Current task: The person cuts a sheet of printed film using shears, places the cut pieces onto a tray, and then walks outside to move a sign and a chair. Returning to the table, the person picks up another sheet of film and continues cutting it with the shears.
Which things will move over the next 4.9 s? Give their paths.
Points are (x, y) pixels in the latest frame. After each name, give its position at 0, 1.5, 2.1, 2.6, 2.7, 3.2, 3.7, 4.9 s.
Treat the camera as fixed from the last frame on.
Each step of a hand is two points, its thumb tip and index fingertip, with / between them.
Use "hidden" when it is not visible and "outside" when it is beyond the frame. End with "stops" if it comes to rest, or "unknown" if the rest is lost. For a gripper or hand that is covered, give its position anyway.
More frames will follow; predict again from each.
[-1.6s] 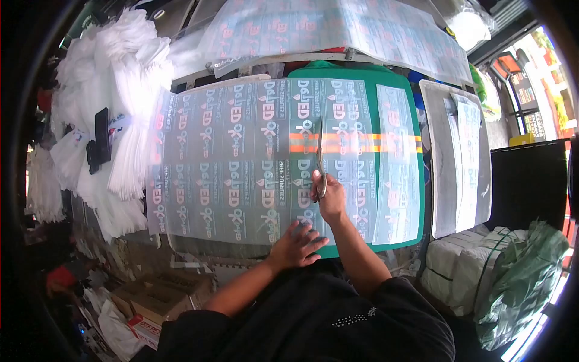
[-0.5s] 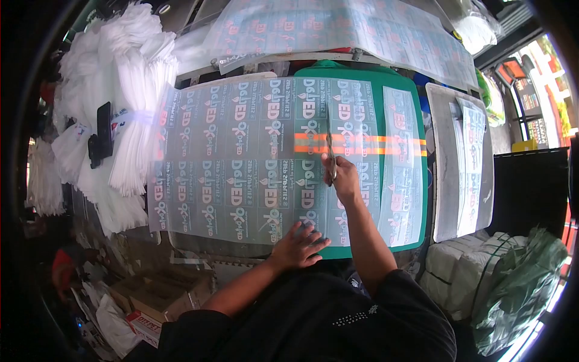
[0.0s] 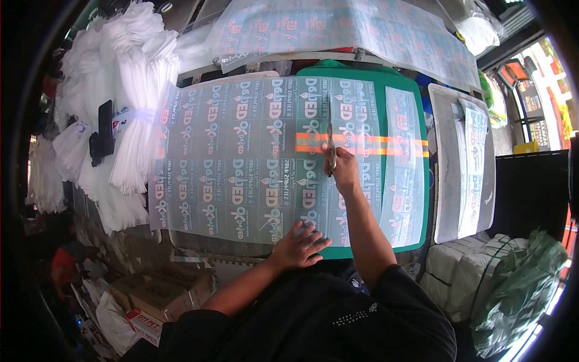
metal shears: (331, 143) (333, 103) (411, 256) (443, 237) (453, 229) (456, 213) stops
printed film strip: (404, 167) (404, 167) (404, 167) (404, 167) (404, 167) (404, 167) (404, 167) (448, 197)
printed film strip: hidden (360, 161) (360, 179) (370, 172) (373, 168) (404, 178) (409, 179) (456, 199)
left hand: (320, 257)/(329, 239) (320, 257)/(328, 240) (343, 251)/(347, 228) (377, 244)/(378, 213) (380, 236)/(379, 208) (395, 240)/(401, 225) (401, 237)/(392, 214) (447, 166)/(435, 144)
right hand: (324, 142)/(324, 157) (324, 104)/(328, 121) (403, 254)/(402, 260) (433, 247)/(432, 253) (442, 243)/(443, 245) (444, 235)/(452, 226) (426, 242)/(437, 224) (479, 253)/(486, 234)

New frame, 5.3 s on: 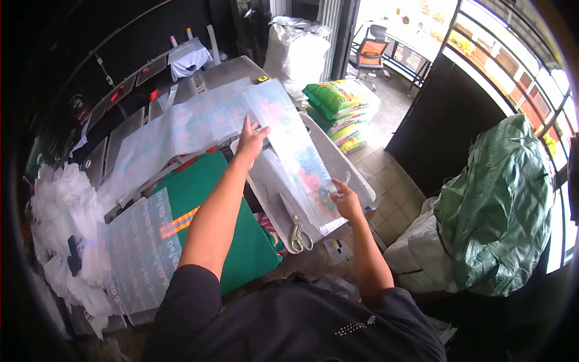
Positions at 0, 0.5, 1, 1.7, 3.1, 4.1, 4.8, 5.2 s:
metal shears: (296, 223) (296, 223) (296, 223) (297, 219) (241, 278) (229, 260) (226, 257) (225, 253)
large printed film sheet: (143, 253) (144, 258) (165, 245) (176, 233) (180, 236) (177, 236) stops
printed film strip: (295, 152) (305, 172) stops
printed film strip: (291, 151) (302, 171) stops
left hand: (267, 126)/(249, 116) (200, 272)/(181, 265) (197, 274)/(184, 259) (220, 264)/(210, 247) (222, 259)/(211, 247) (226, 266)/(223, 262) (238, 277)/(231, 259) (238, 278)/(230, 260)
right hand: (331, 195)/(333, 178) (309, 211)/(313, 202) (228, 266)/(226, 251) (302, 241)/(305, 236) (241, 292)/(249, 296) (227, 270)/(236, 277) (223, 267)/(231, 274) (223, 261)/(231, 268)

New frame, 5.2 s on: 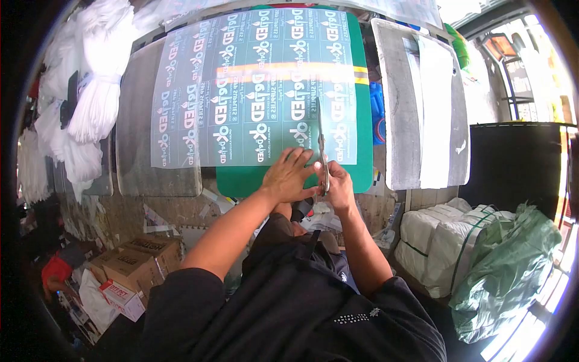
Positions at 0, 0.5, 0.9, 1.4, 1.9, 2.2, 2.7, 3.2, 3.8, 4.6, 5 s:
metal shears: (322, 148) (320, 141) (321, 132) (320, 121) (322, 122) (321, 120) (320, 113) (319, 94) (318, 65) (317, 47) (316, 41)
right hand: (316, 161)/(317, 172) (315, 152)/(317, 165) (315, 142)/(317, 157) (314, 132)/(317, 149) (315, 134)/(318, 148) (316, 134)/(317, 147) (315, 125)/(316, 138) (314, 103)/(316, 118) (315, 71)/(315, 86) (313, 50)/(313, 67) (311, 44)/(313, 62)

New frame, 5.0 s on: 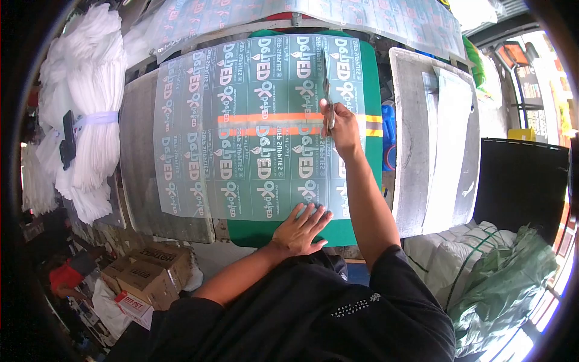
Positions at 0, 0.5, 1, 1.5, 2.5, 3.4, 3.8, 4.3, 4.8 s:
metal shears: (327, 92) (327, 83) (327, 75) (330, 69) (340, 255) (299, 245) (305, 248) (301, 248) (295, 249)
large printed film sheet: (259, 129) (259, 129) (259, 129) (259, 129) (236, 135) (236, 139) (235, 144) (233, 145) (232, 149)
right hand: (321, 99)/(323, 116) (322, 86)/(324, 105) (322, 75)/(322, 94) (324, 65)/(324, 81) (331, 264)/(334, 259) (295, 265)/(298, 260) (303, 266)/(301, 263) (297, 265)/(301, 267) (288, 267)/(293, 267)

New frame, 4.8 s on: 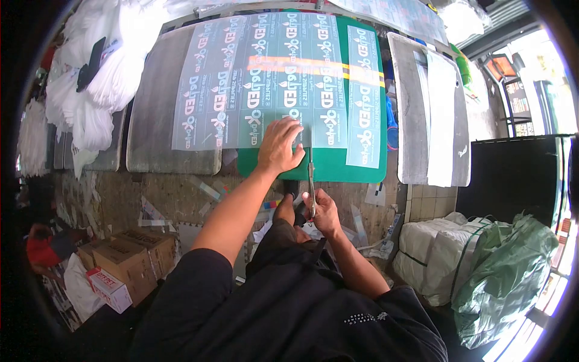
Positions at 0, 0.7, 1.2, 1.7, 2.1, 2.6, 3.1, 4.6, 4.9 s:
metal shears: (311, 174) (312, 159) (313, 147) (313, 144) (314, 136) (313, 125) (312, 112) (312, 57) (312, 49)
left hand: (299, 142)/(301, 125) (302, 144)/(301, 142) (304, 149)/(302, 144) (309, 159)/(323, 138) (312, 161)/(313, 143) (311, 162)/(311, 143) (311, 161)/(307, 147) (312, 158)/(320, 134) (312, 158)/(319, 135)
right hand: (303, 192)/(306, 201) (307, 171)/(308, 185) (308, 159)/(309, 171) (311, 155)/(310, 168) (310, 145)/(309, 158) (309, 134)/(310, 149) (308, 120)/(308, 137) (309, 57)/(308, 75) (309, 50)/(310, 68)

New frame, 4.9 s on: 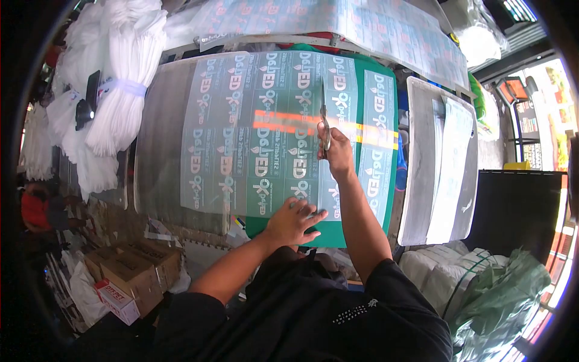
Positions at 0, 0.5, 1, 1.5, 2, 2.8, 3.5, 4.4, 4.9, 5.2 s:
metal shears: (324, 118) (325, 105) (325, 93) (326, 87) (344, 48) (420, 254) (399, 260) (320, 252) (321, 250) (320, 243)
large printed film sheet: (267, 135) (267, 135) (267, 135) (267, 135) (267, 135) (267, 135) (251, 137) (280, 137) (277, 140) (277, 144)
printed film strip: hidden hidden hidden hidden (338, 136) (358, 136) (374, 158) stops
left hand: (317, 232)/(325, 212) (317, 231)/(325, 210) (317, 231)/(325, 210) (319, 230)/(327, 210) (319, 232)/(327, 212) (354, 211)/(355, 192) (302, 207)/(289, 186) (303, 210)/(301, 190) (312, 220)/(313, 216) (310, 225)/(312, 225)
right hand: (321, 121)/(320, 140) (320, 109)/(320, 128) (322, 97)/(323, 118) (323, 89)/(321, 106) (333, 64)/(333, 78) (403, 267)/(400, 270) (381, 277)/(380, 277) (317, 268)/(312, 270) (315, 263)/(316, 268) (315, 254)/(317, 263)

